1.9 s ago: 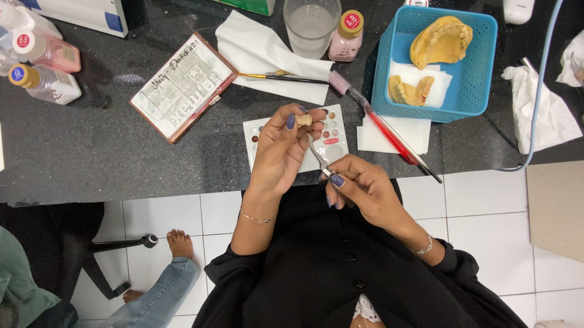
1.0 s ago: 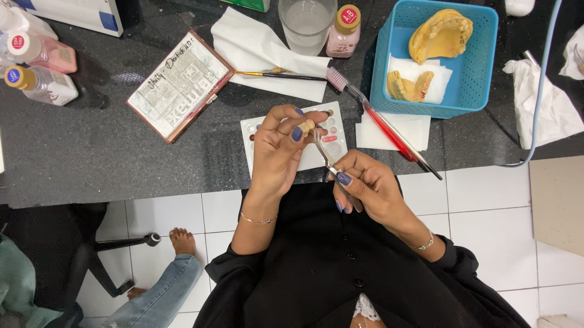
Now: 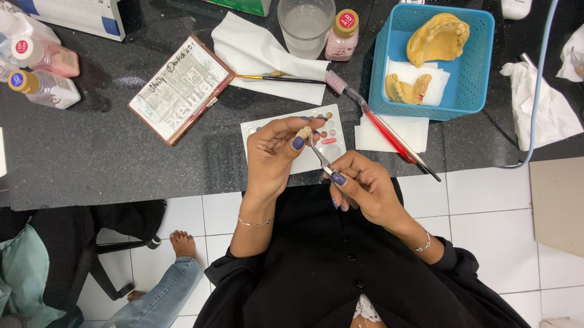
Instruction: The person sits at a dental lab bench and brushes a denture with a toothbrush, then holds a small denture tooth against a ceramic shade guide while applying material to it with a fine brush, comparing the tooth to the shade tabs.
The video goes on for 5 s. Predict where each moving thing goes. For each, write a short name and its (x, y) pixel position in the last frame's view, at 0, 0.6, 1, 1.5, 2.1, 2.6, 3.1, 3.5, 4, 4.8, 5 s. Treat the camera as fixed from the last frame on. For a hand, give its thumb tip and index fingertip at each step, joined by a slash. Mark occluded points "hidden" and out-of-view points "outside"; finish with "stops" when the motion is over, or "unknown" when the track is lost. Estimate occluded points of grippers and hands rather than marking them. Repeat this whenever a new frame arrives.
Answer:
small ivory dental bridge: (304, 132) (298, 132) (302, 136) (308, 136) (303, 133) (293, 130) (303, 122) (305, 125) (302, 127) (160, 145) (277, 129)
curved metal tweezers: (327, 166) (320, 171) (322, 173) (324, 171) (327, 170) (337, 162) (348, 150) (335, 150) (339, 152) (383, 152) (376, 154)
left hand: (303, 141)/(307, 121) (292, 141)/(294, 131) (298, 147)/(302, 135) (299, 142)/(306, 126) (293, 138)/(296, 129) (280, 131)/(289, 123) (302, 133)/(300, 114) (303, 131)/(302, 119) (302, 133)/(296, 127) (155, 157)/(36, 151) (278, 132)/(241, 97)
right hand: (339, 177)/(329, 177) (334, 182)/(326, 183) (337, 183)/(328, 184) (337, 178)/(322, 180) (341, 179)/(331, 177) (343, 174)/(346, 156) (349, 162)/(348, 147) (342, 161)/(334, 141) (344, 169)/(348, 146) (403, 162)/(393, 141) (384, 161)/(387, 142)

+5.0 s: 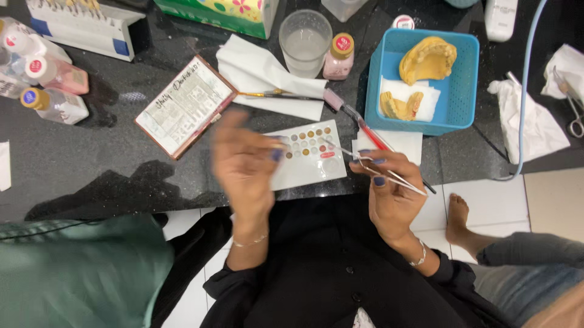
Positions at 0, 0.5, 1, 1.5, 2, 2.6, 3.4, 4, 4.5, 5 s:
small ivory dental bridge: (278, 146) (319, 146) (328, 152) (329, 154) (326, 151) (331, 157) (332, 157) (330, 150) (326, 153) (327, 158)
curved metal tweezers: (374, 169) (376, 180) (385, 176) (388, 179) (388, 178) (394, 178) (391, 177) (388, 168) (384, 172) (386, 175)
left hand: (280, 149)/(245, 116) (312, 147)/(310, 123) (319, 154)/(316, 136) (321, 154)/(315, 141) (321, 152)/(312, 144) (324, 156)/(316, 148) (326, 159)/(318, 152) (329, 160)/(324, 140) (322, 158)/(327, 143) (320, 155)/(329, 149)
right hand: (382, 176)/(384, 158) (385, 190)/(384, 171) (397, 183)/(391, 169) (399, 184)/(392, 171) (400, 185)/(394, 173) (406, 185)/(397, 170) (403, 182)/(394, 170) (404, 171)/(393, 160) (399, 178)/(390, 164) (400, 181)/(392, 168)

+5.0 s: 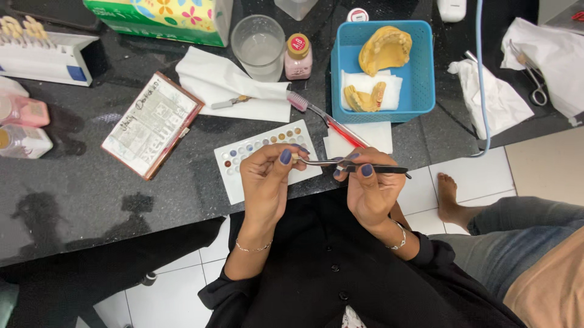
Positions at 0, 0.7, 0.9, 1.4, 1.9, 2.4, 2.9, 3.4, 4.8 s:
small ivory dental bridge: (295, 158) (295, 155) (294, 155) (285, 151) (282, 156) (263, 150) (251, 163) (277, 156) (273, 147)
curved metal tweezers: (352, 166) (349, 165) (348, 165) (342, 158) (332, 172) (315, 174) (304, 184) (305, 180) (301, 169)
left hand: (287, 155)/(295, 149) (286, 155)/(293, 147) (287, 154)/(294, 148) (278, 151)/(285, 142) (275, 163)/(269, 143) (266, 161)/(261, 146) (257, 167)/(250, 154) (271, 161)/(274, 148) (298, 166)/(295, 148)
right hand: (366, 170)/(357, 158) (362, 169)/(352, 161) (362, 169)/(352, 161) (351, 163)/(344, 150) (337, 179)/(336, 168) (327, 183)/(321, 172) (312, 195)/(303, 172) (310, 188)/(300, 181) (301, 178)/(306, 161)

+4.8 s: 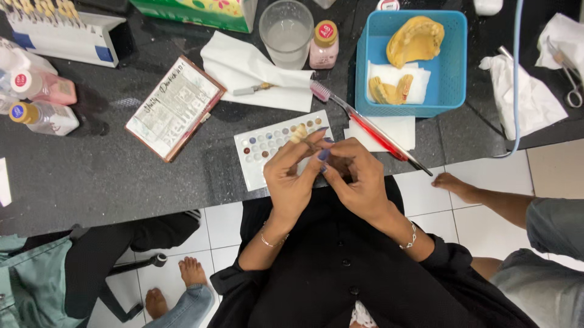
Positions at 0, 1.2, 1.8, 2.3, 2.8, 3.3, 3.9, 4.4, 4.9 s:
small ivory dental bridge: (298, 134) (288, 143) (236, 147) (225, 143) stops
curved metal tweezers: (325, 157) (312, 164) (274, 168) (261, 173) (258, 175) stops
white-handled fine brush: (390, 139) (390, 139) (390, 139) (392, 144) (467, 138) (376, 66) (359, 58) (368, 128) (362, 128)
left hand: (323, 154)/(320, 135) (311, 167)/(304, 151) (272, 160)/(276, 156) (256, 162)/(259, 158) (254, 165)/(257, 163) (253, 159)/(257, 158) stops
right hand: (323, 166)/(330, 150) (318, 175)/(326, 170) (561, 163)/(579, 153) (417, 184)/(414, 148) (511, 161)/(519, 152) (403, 79)/(412, 77) (374, 71)/(371, 61) (398, 141)/(396, 136) (382, 142)/(381, 131)

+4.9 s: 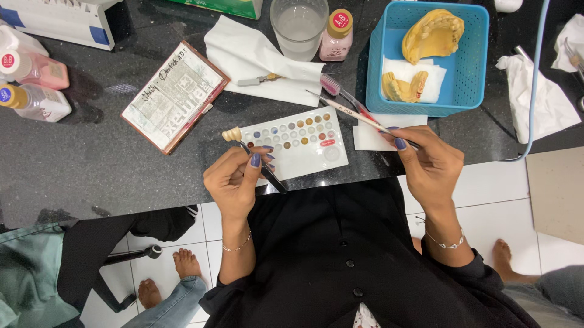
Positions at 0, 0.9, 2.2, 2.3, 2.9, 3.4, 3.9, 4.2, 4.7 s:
small ivory dental bridge: (232, 134) (235, 132) (243, 126) (240, 126) (237, 130) stops
white-handled fine brush: (376, 125) (377, 124) (430, 94) (432, 36) (370, 10) (376, 97) (367, 110) (373, 113) (376, 113)
right hand: (398, 140)/(396, 129) (403, 140)/(405, 134) (466, 107)/(483, 103) (457, 73)/(464, 66) (405, 16)/(397, 14) (420, 99)/(413, 98) (398, 116)/(394, 109) (410, 123)/(405, 115) (407, 126)/(403, 117)

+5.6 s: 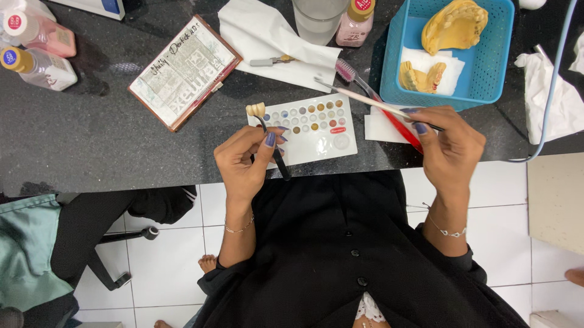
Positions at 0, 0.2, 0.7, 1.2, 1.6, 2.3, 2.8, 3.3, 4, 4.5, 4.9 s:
small ivory dental bridge: (255, 109) (254, 109) (261, 114) (253, 115) (252, 114) (221, 98) (239, 107) (258, 111) (306, 184) (288, 144) (271, 131)
curved metal tweezers: (275, 149) (274, 149) (278, 153) (270, 156) (270, 155) (242, 146) (253, 155) (267, 161) (322, 210) (306, 176) (295, 165)
white-handled fine brush: (385, 107) (375, 103) (376, 100) (379, 101) (384, 105) (352, 107) (363, 118) (399, 115) (429, 151) (391, 139) (376, 132)
left hand: (271, 134)/(276, 138) (271, 135)/(275, 136) (278, 140)/(278, 129) (268, 140)/(269, 133) (268, 138)/(270, 130) (231, 120)/(244, 123) (244, 128)/(251, 126) (266, 134)/(273, 134) (325, 205)/(327, 200) (303, 164)/(305, 166) (292, 152)/(295, 149)
right hand: (417, 120)/(415, 114) (402, 121)/(400, 111) (406, 116)/(404, 110) (406, 118)/(407, 109) (417, 121)/(417, 114) (398, 111)/(385, 118) (408, 117)/(391, 121) (445, 142)/(444, 135) (445, 170)/(451, 149) (387, 141)/(392, 131) (357, 126)/(356, 122)

